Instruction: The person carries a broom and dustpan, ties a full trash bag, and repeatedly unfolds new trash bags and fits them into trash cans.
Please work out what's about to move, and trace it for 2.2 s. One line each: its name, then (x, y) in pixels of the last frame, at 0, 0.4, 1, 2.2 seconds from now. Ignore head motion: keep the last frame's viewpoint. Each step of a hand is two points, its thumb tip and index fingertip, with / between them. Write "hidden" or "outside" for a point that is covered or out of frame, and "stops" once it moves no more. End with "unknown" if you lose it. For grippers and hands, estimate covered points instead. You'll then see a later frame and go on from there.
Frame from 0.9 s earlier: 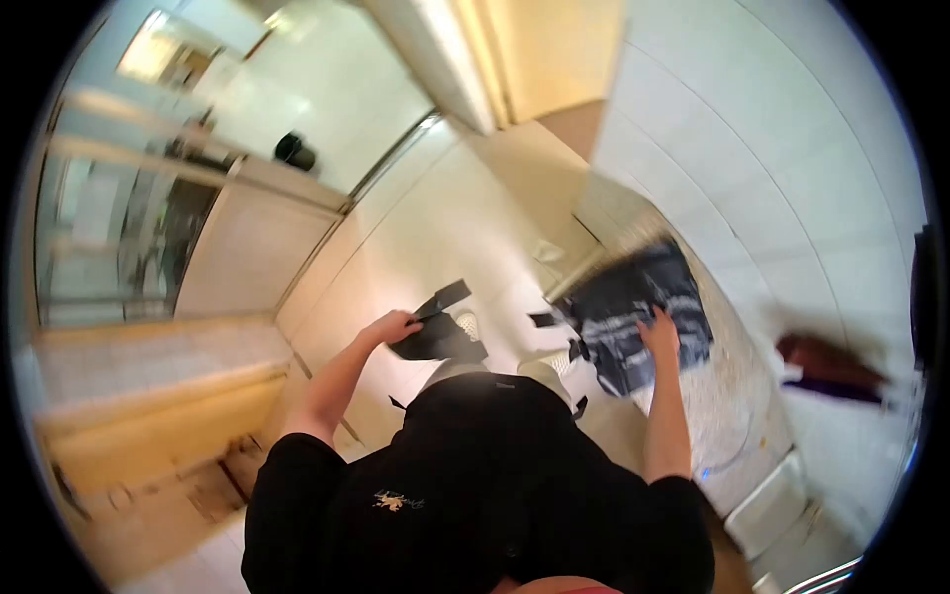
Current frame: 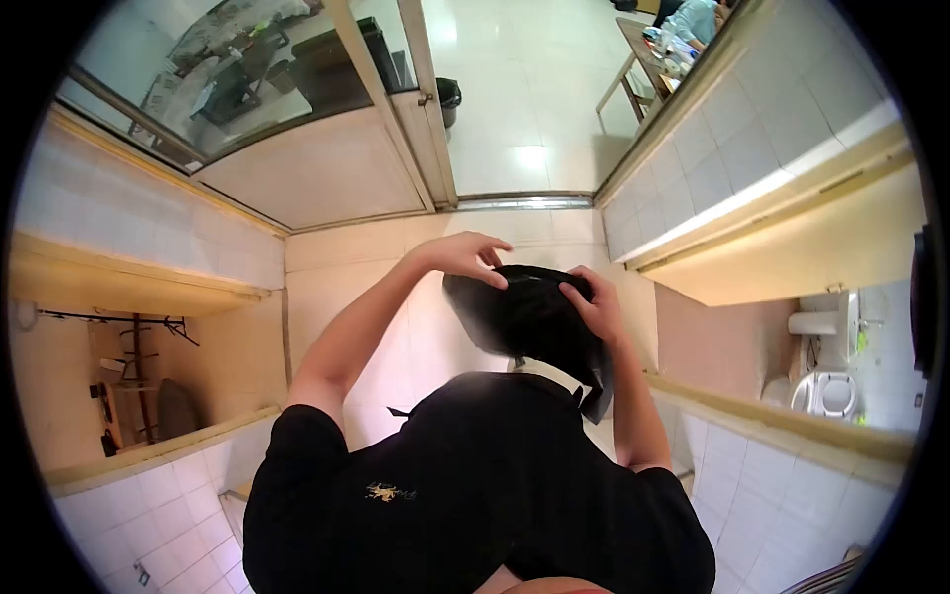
black plastic trash bag: (531, 316) (555, 120) (537, 9) outside
left hand: (502, 281)/(506, 259) (529, 75)/(531, 83) outside outside
right hand: (564, 288)/(568, 281) (629, 126)/(615, 116) (580, 10)/(573, 25) outside

